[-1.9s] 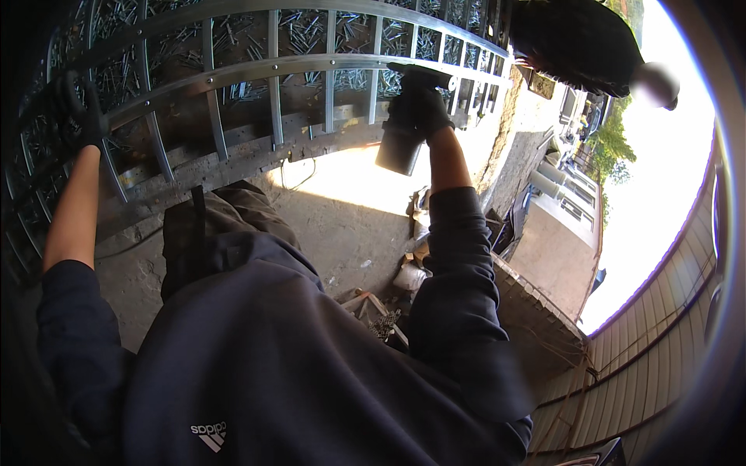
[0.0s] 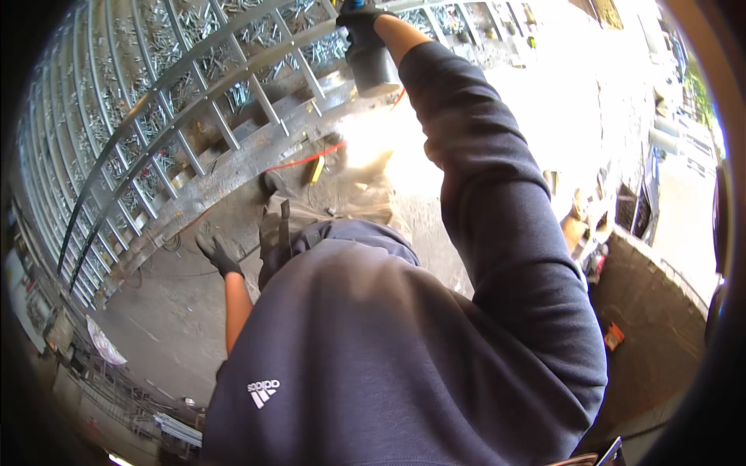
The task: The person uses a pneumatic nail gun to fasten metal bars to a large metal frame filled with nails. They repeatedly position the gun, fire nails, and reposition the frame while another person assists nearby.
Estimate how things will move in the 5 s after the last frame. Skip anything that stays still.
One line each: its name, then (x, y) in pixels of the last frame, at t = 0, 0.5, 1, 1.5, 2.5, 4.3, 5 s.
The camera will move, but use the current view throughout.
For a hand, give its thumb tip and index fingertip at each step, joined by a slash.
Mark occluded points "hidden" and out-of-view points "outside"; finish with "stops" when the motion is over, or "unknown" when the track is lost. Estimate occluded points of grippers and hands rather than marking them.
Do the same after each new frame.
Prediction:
black pneumatic rivet gun: (368, 49) (456, 109) (466, 56) (429, 25) (426, 23) (394, 42) (389, 47)
left hand: (214, 236)/(198, 234) (389, 188)/(361, 165) (481, 79)/(473, 69) (455, 43)/(446, 35) (454, 47)/(450, 33) (410, 51)/(405, 48) (404, 48)/(398, 50)
right hand: (328, 13)/(336, 20) (433, 96)/(426, 95) (457, 41)/(443, 32) (407, 4)/(402, 10) (406, 3)/(402, 12) (360, 23)/(366, 32) (338, 22)/(335, 25)

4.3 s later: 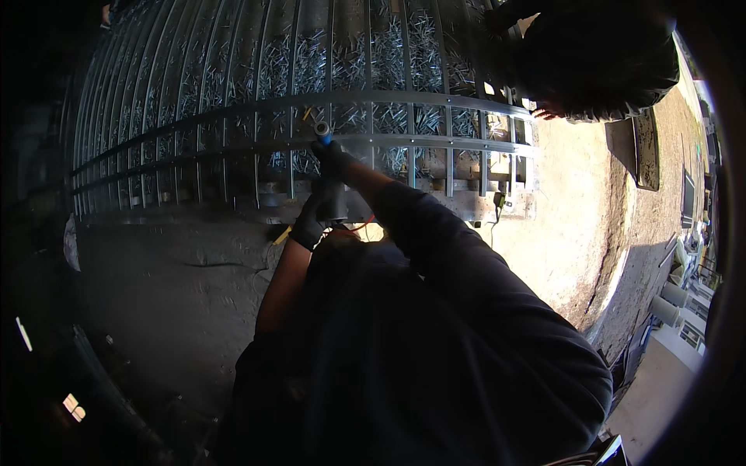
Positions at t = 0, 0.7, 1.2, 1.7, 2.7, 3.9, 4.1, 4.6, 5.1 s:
black pneumatic rivet gun: (329, 172) (325, 175) (353, 160) (372, 166) (385, 181) (404, 172) (407, 175) (392, 174) (383, 177)
left hand: (323, 190)/(332, 182) (315, 187)/(325, 182) (350, 195)/(358, 187) (292, 275)/(296, 275) (301, 254)/(305, 254) (305, 232)/(310, 237) (333, 166)/(324, 158) (333, 141)/(329, 143) (330, 142)/(324, 144)
right hand: (309, 147)/(321, 153) (299, 138)/(303, 137) (332, 147)/(333, 144) (347, 147)/(342, 139) (366, 175)/(367, 165) (379, 161)/(383, 148) (384, 172)/(384, 153) (370, 154)/(374, 146) (363, 152)/(375, 148)

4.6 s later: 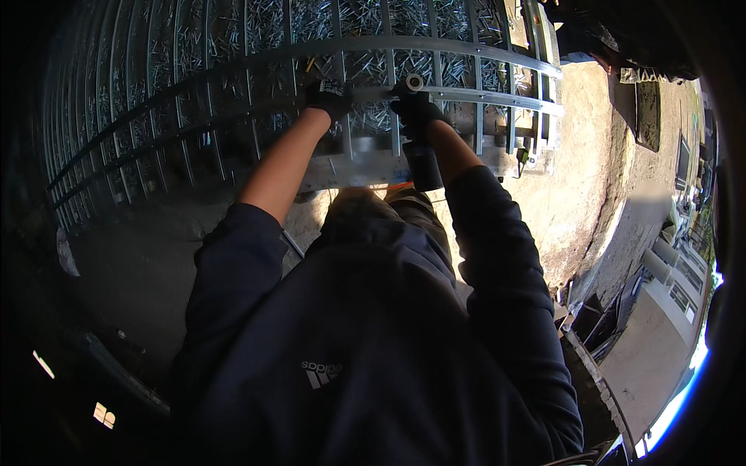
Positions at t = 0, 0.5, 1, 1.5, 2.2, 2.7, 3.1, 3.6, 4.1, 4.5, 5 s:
black pneumatic rivet gun: (417, 130) (408, 134) (419, 133) (423, 133) (425, 131) (423, 130) (437, 148) (407, 153) (385, 132) (373, 129) (379, 128)
left hand: (347, 95)/(340, 96) (342, 96)/(334, 98) (413, 155)/(415, 146) (433, 153)/(430, 142) (435, 162)/(427, 145) (436, 164)/(432, 148) (454, 167)/(442, 152) (425, 174)/(417, 159) (405, 138)/(383, 125) (389, 145)/(382, 137) (383, 152)/(382, 142)
right hand: (391, 109)/(394, 99) (385, 107)/(395, 101) (389, 106)/(398, 101) (399, 108)/(401, 94) (404, 109)/(402, 95) (407, 88)/(405, 101) (420, 120)/(414, 119) (388, 135)/(385, 135) (363, 104)/(359, 110) (355, 97)/(356, 109) (354, 103)/(356, 103)

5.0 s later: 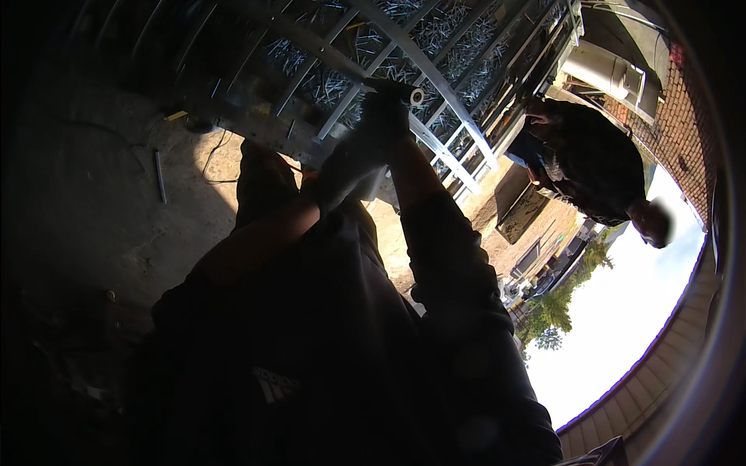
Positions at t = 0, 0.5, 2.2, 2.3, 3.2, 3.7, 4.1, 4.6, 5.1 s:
black pneumatic rivet gun: (379, 134) (379, 132) (376, 130) (376, 131) (372, 132) (414, 213) (429, 183) stops
left hand: (382, 163)/(375, 148) (368, 177)/(363, 154) (378, 162)/(381, 150) (378, 163)/(381, 151) (370, 162)/(373, 147) (419, 227)/(417, 218) (421, 207)/(424, 198) stops
right hand: (369, 93)/(365, 92) (371, 100)/(369, 83) (380, 81)/(369, 87) (384, 80)/(371, 88) (377, 76)/(362, 92) (418, 184)/(413, 183) (430, 162)/(429, 166) (435, 155)/(431, 159) (431, 155)/(428, 160)

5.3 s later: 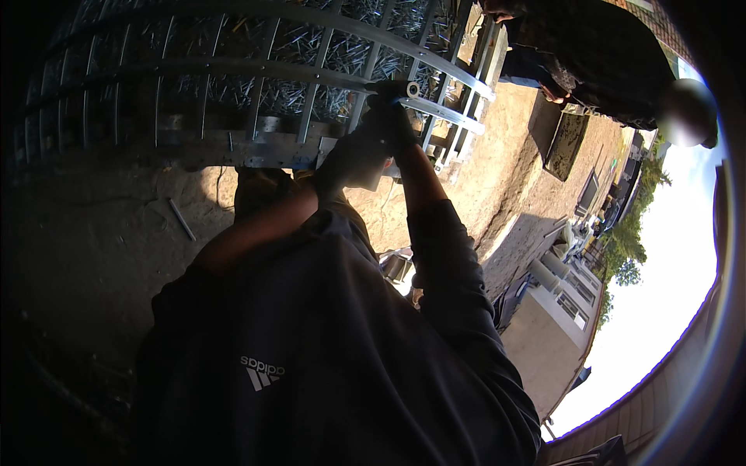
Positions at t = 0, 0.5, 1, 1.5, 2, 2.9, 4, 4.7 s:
black pneumatic rivet gun: (378, 130) (372, 130) (370, 128) (372, 126) (404, 133) (437, 138) (433, 136) (449, 138)
left hand: (392, 164)/(390, 146) (364, 147)/(370, 135) (366, 146)/(369, 132) (364, 152)/(368, 135) (401, 166)/(401, 143) (446, 169)/(444, 147) (441, 161)/(436, 146) (463, 150)/(454, 136)
right hand: (367, 102)/(365, 101) (358, 100)/(364, 97) (358, 99)/(368, 99) (360, 94)/(360, 95) (387, 103)/(383, 99) (421, 129)/(422, 119) (413, 117)/(406, 104) (440, 112)/(434, 111)

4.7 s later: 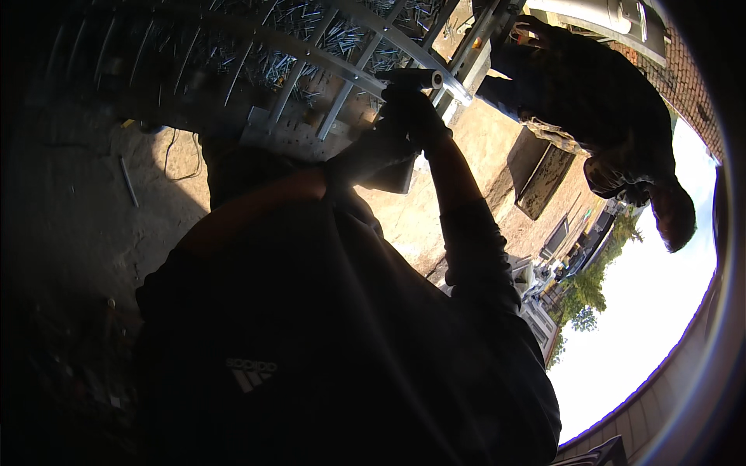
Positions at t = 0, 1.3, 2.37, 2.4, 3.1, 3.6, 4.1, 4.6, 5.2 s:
black pneumatic rivet gun: (399, 128) (404, 71) (405, 70) (405, 71) (430, 163) (414, 158) (412, 156) (404, 155) (403, 152)
left hand: (413, 144)/(407, 128) (412, 102)/(407, 75) (407, 79)/(406, 74) (407, 80)/(406, 75) (445, 182)/(435, 165) (427, 178)/(417, 146) (427, 178)/(417, 152) (414, 170)/(412, 160) (423, 164)/(418, 162)
right hand: (393, 95)/(387, 94) (397, 36)/(391, 31) (390, 34)/(389, 34) (389, 34)/(389, 32) (430, 134)/(428, 132) (414, 127)/(409, 130) (405, 139)/(410, 136) (397, 125)/(398, 133) (390, 134)/(394, 128)

